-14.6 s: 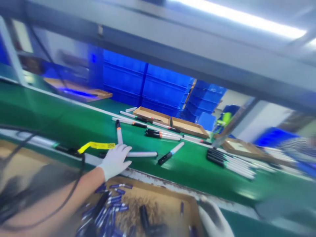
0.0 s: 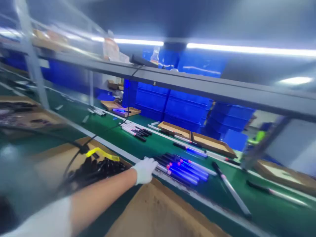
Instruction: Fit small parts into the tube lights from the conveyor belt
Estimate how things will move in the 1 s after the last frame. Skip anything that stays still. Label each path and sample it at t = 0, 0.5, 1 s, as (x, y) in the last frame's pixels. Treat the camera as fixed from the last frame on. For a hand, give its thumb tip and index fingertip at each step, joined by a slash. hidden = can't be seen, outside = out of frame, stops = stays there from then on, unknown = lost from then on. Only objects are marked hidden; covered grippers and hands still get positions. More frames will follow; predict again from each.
bunch of glowing tube lights: (179, 171) (165, 166) (157, 162)
left hand: (153, 175)/(161, 163) (152, 168)/(157, 158) (143, 162)/(147, 153)

